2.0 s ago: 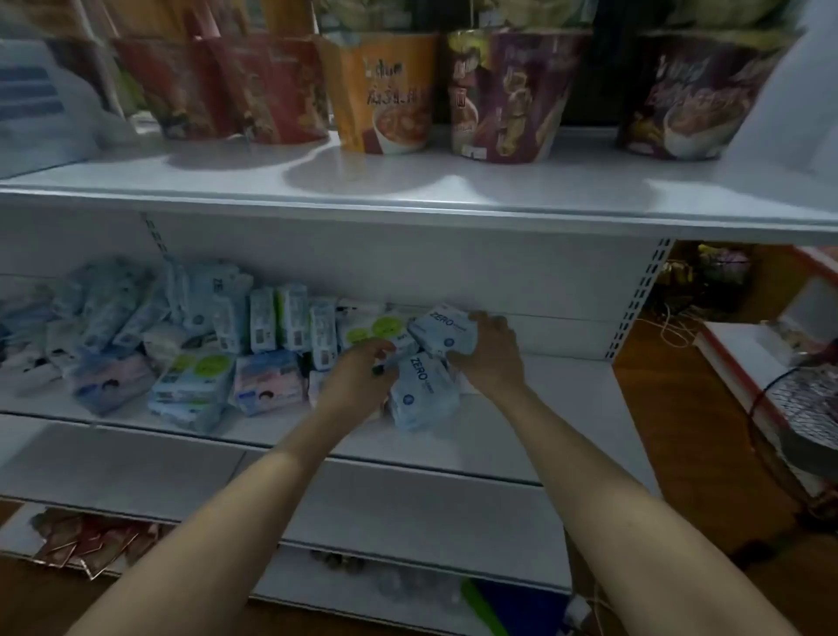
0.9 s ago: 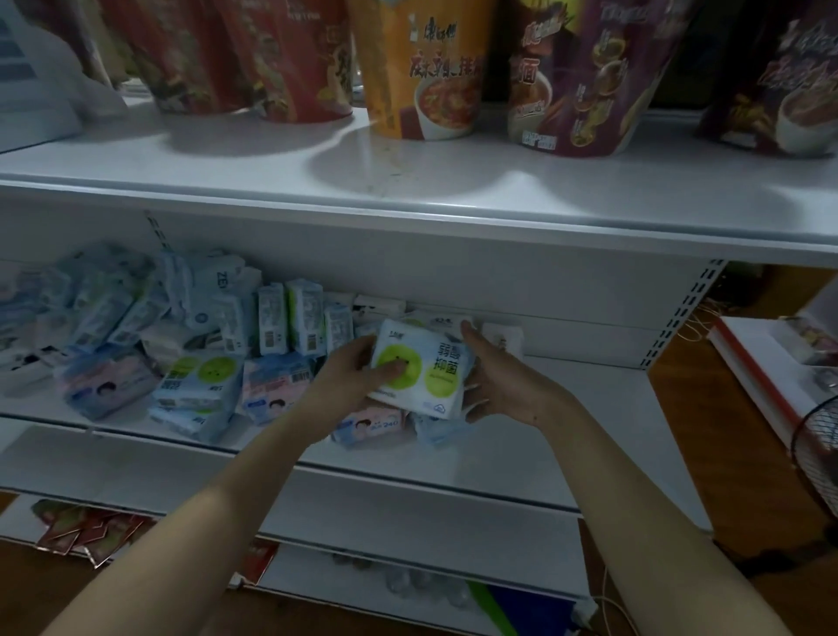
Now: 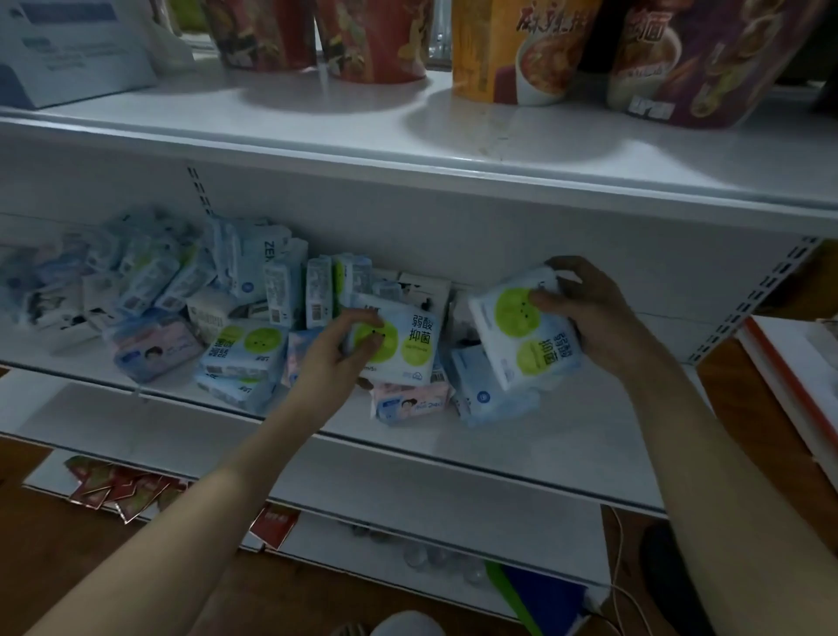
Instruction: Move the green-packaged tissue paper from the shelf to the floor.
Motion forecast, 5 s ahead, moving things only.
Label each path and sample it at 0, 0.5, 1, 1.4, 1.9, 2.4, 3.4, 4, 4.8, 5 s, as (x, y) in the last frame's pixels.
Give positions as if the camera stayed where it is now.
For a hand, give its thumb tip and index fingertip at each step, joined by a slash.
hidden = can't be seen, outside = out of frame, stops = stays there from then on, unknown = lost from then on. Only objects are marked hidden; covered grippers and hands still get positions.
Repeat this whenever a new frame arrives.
blue tissue pack with green circles: (395, 341) (393, 356) (363, 356) (384, 363) (249, 459) outside outside outside outside outside
blue tissue pack with green circles: (526, 330) (443, 376) (419, 362) (440, 367) (297, 439) outside outside outside outside outside
blue tissue pack with green circles: (486, 386) (486, 386) (487, 377) (530, 353) (375, 407) outside outside outside outside outside
left hand: (375, 335)/(382, 325) (424, 369)/(408, 340) (396, 358)/(379, 335) (411, 361)/(385, 337) (311, 416)/(280, 395) outside outside outside outside outside
right hand: (527, 299)/(538, 271) (450, 320)/(446, 313) (466, 413)/(487, 361) (556, 357)/(529, 352) (389, 388)/(389, 379) outside outside outside outside outside

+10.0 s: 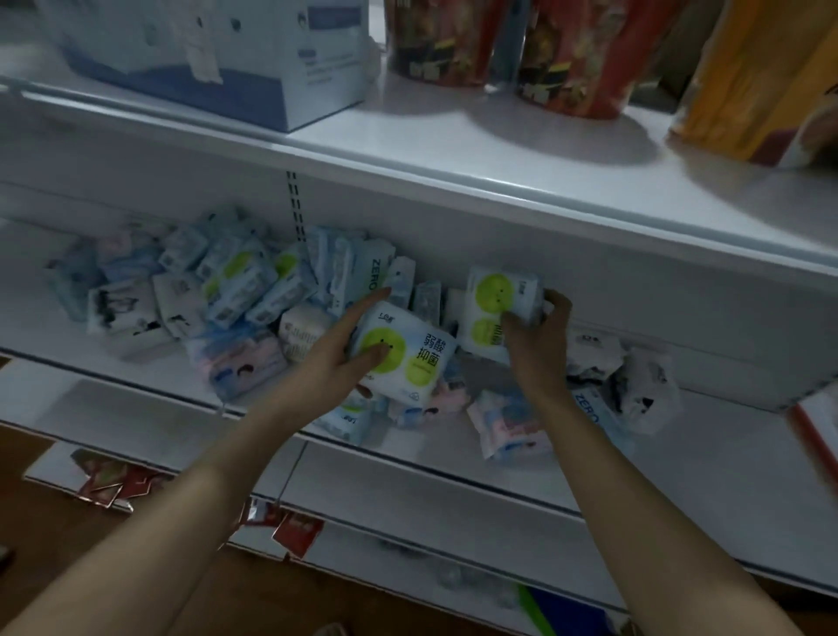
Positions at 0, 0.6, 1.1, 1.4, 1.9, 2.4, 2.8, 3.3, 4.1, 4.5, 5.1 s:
blue tissue pack with green circles: (402, 353) (207, 531) outside outside outside outside outside outside outside stops
blue tissue pack with green circles: (500, 315) (349, 438) outside outside outside outside outside outside outside stops
left hand: (385, 344)/(387, 289) (213, 535)/(186, 490) outside unknown
right hand: (510, 314)/(536, 288) (366, 457)/(375, 412) outside outside outside outside outside outside outside outside outside

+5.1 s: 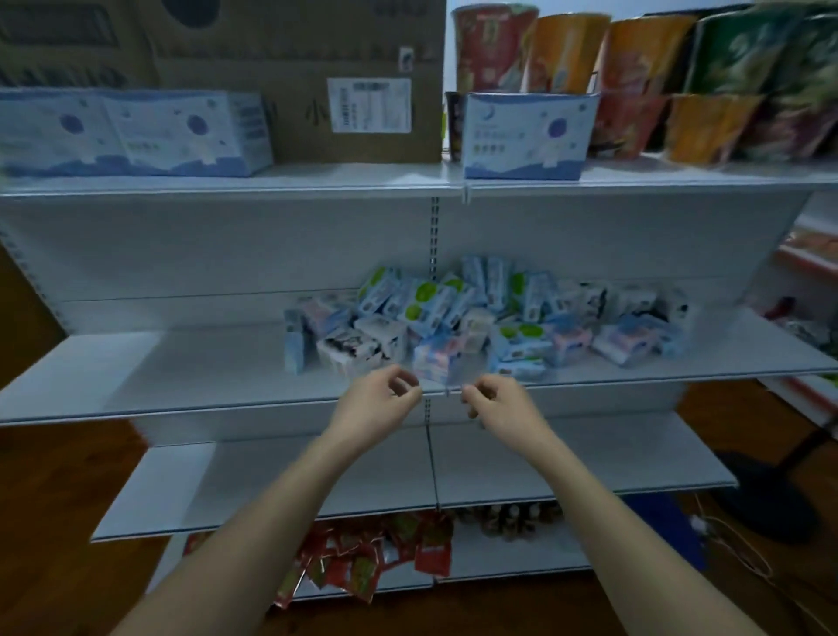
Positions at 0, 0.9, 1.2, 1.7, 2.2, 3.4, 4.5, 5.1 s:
blue tissue pack with green circles: (378, 288) (378, 288) (386, 283) (386, 281) (355, 287) outside outside outside
blue tissue pack with green circles: (426, 306) (426, 304) (426, 307) (434, 301) (417, 291) outside outside outside
left hand: (420, 386)/(418, 388) (374, 298)/(369, 282) (387, 301)/(387, 263) (397, 284)/(385, 244) (375, 269)/(338, 270) outside outside outside
right hand: (462, 384)/(465, 406) (432, 303)/(456, 293) (413, 301)/(456, 273) (427, 301)/(457, 277) (424, 293)/(426, 280) outside outside outside

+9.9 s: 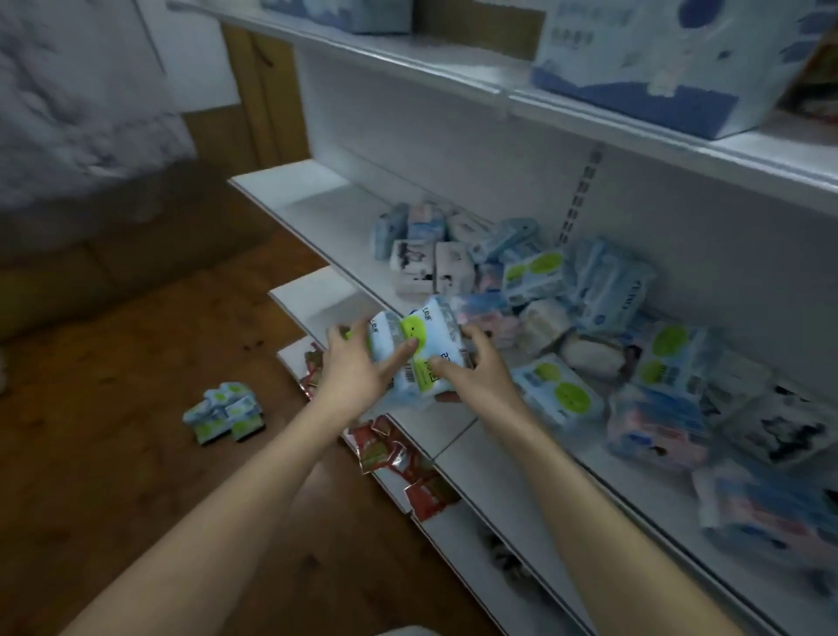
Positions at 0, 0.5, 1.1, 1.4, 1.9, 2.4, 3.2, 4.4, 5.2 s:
blue tissue pack with green circles: (389, 349) (101, 429) (99, 385) (117, 386) (152, 410) (207, 434) (134, 333) hidden hidden
blue tissue pack with green circles: (433, 345) (198, 392) (181, 357) (192, 354) (208, 379) (230, 406) (147, 312) hidden hidden
left hand: (417, 339)/(377, 316) (115, 417)/(80, 421) (98, 383)/(76, 393) (113, 381)/(97, 397) (154, 410)/(132, 414) (204, 436)/(194, 440) (135, 315)/(131, 324) (233, 209)/(244, 211) (428, 369)/(429, 368)
right hand: (430, 356)/(442, 332) (207, 389)/(214, 380) (187, 346)/(195, 342) (197, 337)/(200, 337) (214, 372)/(215, 368) (232, 396)/(234, 395) (157, 304)/(161, 302) (252, 231)/(257, 252) (477, 418)/(466, 432)

